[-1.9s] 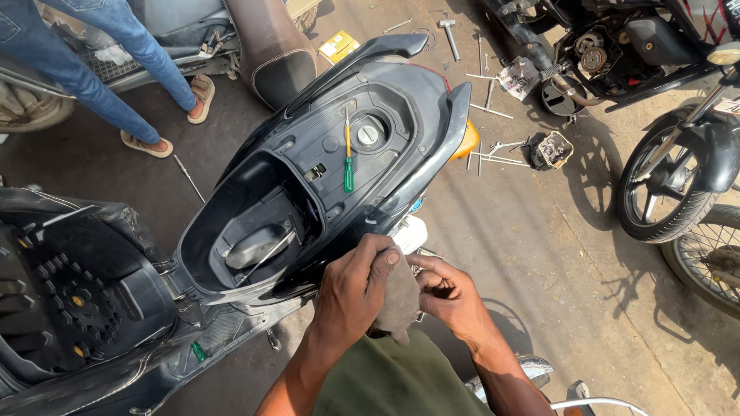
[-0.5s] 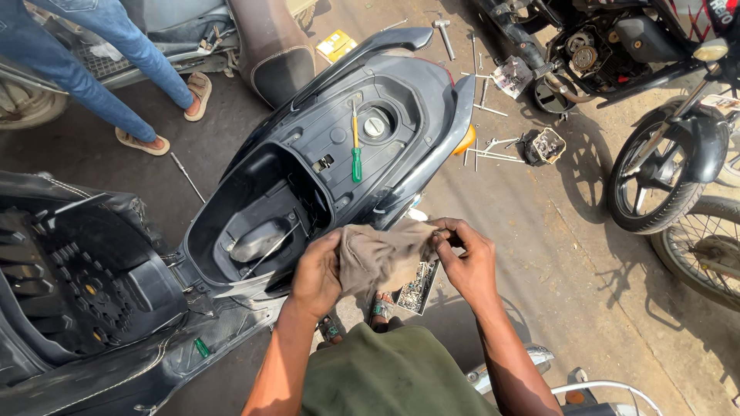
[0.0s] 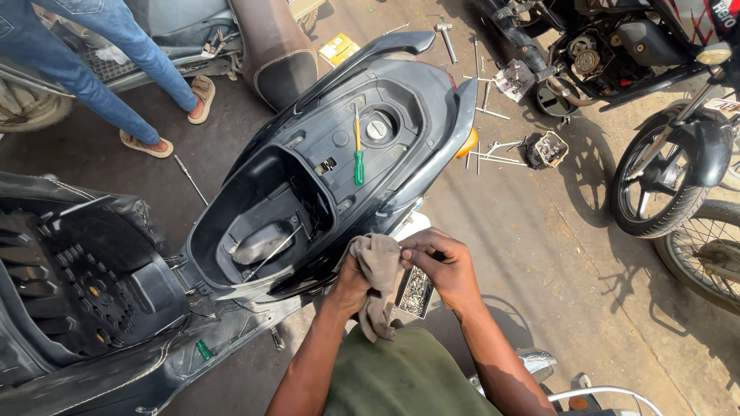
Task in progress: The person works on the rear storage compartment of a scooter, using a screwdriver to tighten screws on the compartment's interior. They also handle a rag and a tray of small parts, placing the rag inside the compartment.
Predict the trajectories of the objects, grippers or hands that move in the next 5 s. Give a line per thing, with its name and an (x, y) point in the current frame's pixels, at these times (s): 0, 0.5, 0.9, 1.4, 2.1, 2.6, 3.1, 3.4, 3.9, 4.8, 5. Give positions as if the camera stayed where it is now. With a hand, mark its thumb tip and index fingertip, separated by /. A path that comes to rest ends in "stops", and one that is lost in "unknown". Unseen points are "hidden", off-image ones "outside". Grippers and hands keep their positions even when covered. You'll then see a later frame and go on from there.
beige cloth rag: (377, 275) (372, 251) (359, 268) (355, 282) (358, 289) (346, 292) (358, 299) (363, 301) (357, 301) (351, 299) (352, 304)
left hand: (390, 272)/(381, 246) (385, 258)/(383, 250) (369, 259)/(379, 266) (348, 275)/(353, 265) (361, 294)/(363, 286) (336, 283)/(349, 281) (357, 292)/(359, 283) (361, 297)/(366, 291) (364, 304)/(372, 295) (357, 314)/(362, 304) (358, 311)/(365, 307)
right hand: (406, 253)/(404, 246) (412, 282)/(403, 249) (384, 304)/(375, 269) (371, 309)/(367, 276) (367, 304)/(358, 293) (372, 295)/(366, 280) (368, 295)/(362, 282) (380, 287)/(370, 276) (377, 302)/(372, 294) (375, 311)/(379, 311) (373, 317)/(377, 321)

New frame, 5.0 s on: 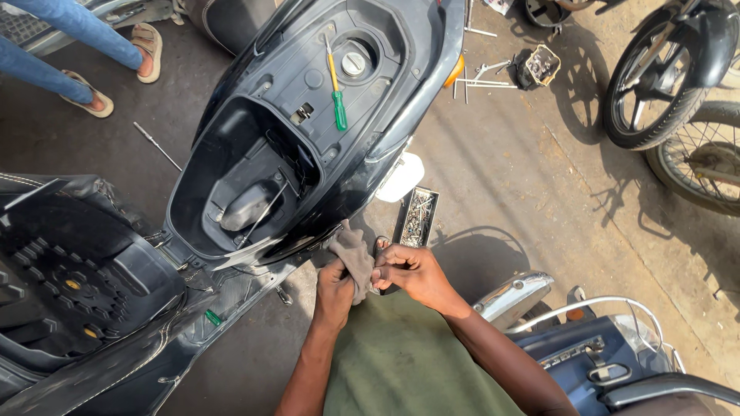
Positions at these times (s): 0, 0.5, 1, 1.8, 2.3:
beige cloth rag: (353, 258) (316, 203) (359, 46) (364, 59) (364, 59)
small metal clip: (376, 273) (394, 280) (452, 295) (458, 252) hidden
left hand: (360, 264)/(367, 259) (318, 198)/(322, 193) outside/(326, 0) (467, 249)/(468, 242) (402, 240)/(399, 237)
right hand: (377, 270)/(381, 273) (405, 278)/(400, 279) (460, 297)/(456, 301) (457, 247)/(455, 247) (442, 301)/(442, 302)

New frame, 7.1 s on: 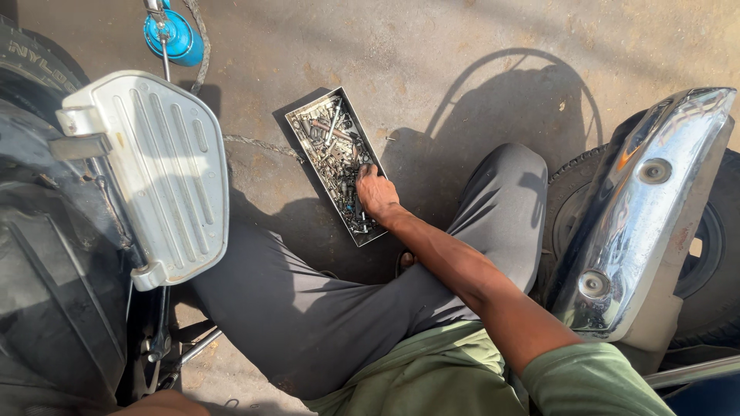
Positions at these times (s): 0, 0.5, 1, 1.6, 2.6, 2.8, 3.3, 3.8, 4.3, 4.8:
right hand: (367, 180)/(369, 167) (357, 167)/(362, 166) (358, 210)/(369, 211) (576, 356)/(551, 350) unknown

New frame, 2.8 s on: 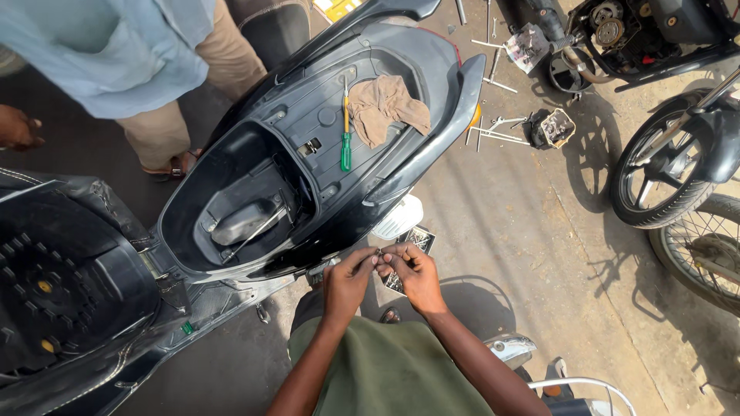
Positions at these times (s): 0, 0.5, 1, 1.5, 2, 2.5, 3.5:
green and yellow screwdriver: (346, 129) (346, 129) (346, 129) (347, 162) (329, 269) (309, 329) hidden
rectangular metal tray of screws and bolts: (414, 246) (414, 246) (414, 246) (414, 246) (414, 246) (414, 246) (422, 263)
small metal clip: (379, 255) (367, 241) (341, 212) hidden hidden hidden hidden
left hand: (373, 260)/(372, 250) (360, 241)/(360, 233) (339, 208)/(344, 205) (308, 180)/(310, 176) (333, 251)/(336, 248) (306, 319)/(304, 317) (313, 309)/(312, 305)
right hand: (389, 258)/(384, 257) (372, 241)/(373, 240) (347, 165)/(357, 147) (348, 186)/(343, 177) (347, 297)/(351, 284) (409, 313)/(406, 314) (403, 300)/(406, 300)

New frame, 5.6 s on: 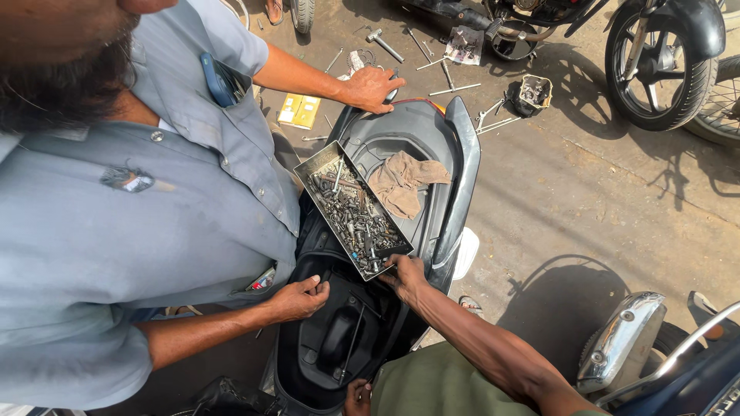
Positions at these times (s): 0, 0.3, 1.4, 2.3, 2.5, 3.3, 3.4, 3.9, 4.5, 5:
green and yellow screwdriver: hidden hidden outside (360, 367) (360, 365) (361, 294) stops
rectangular metal tray of screws and bolts: (353, 210) (351, 207) (346, 221) (342, 229) (340, 236) stops
left hand: (323, 293)/(336, 296) (310, 284)/(322, 285) (363, 222)/(362, 223) (357, 232)/(356, 234) (354, 237)/(353, 237) (363, 283)/(343, 266) (363, 283)/(344, 266) (365, 282)/(344, 264) (365, 284)/(345, 266) (364, 284)/(349, 269)
right hand: (386, 259)/(387, 251) (386, 254)/(386, 244) (399, 245)/(413, 247) (400, 246)/(415, 245) (403, 245)/(415, 241) (403, 245)/(409, 248) stops

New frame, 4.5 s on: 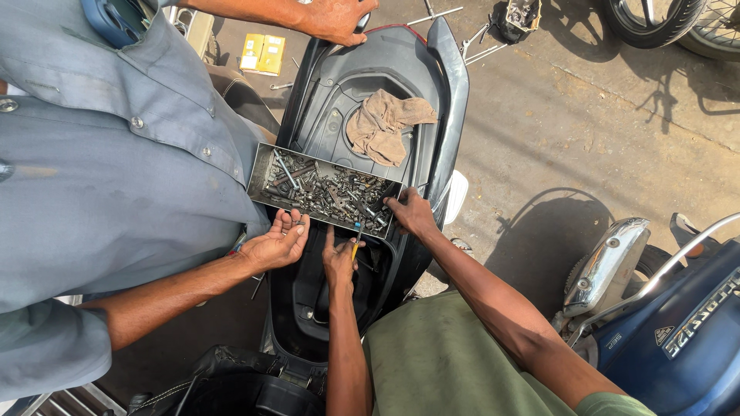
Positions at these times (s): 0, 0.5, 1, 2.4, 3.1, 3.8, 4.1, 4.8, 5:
green and yellow screwdriver: (354, 250) (354, 252) (346, 251) (358, 253) (363, 252) (353, 276) (340, 295) (346, 297) (368, 280)
rectangular metal tray of screws and bolts: (325, 192) (322, 193) (314, 192) (321, 198) (333, 197) (330, 204) (331, 205) (476, 279) (522, 284)
left hand: (354, 238)/(331, 222) (353, 239)/(336, 225) (293, 222)/(297, 214) (354, 227)/(332, 213) (358, 242)/(337, 230) (348, 264)/(341, 254) (334, 284)/(329, 273) (339, 286)/(336, 278) (361, 273)/(359, 268)
right hand: (386, 200)/(402, 201) (386, 197)/(402, 199) (378, 198)/(391, 206) (386, 209)/(406, 203) (390, 202)/(409, 196) (396, 207)/(396, 213) (398, 211)/(396, 213) (546, 302)/(543, 289) (583, 334)/(579, 324)

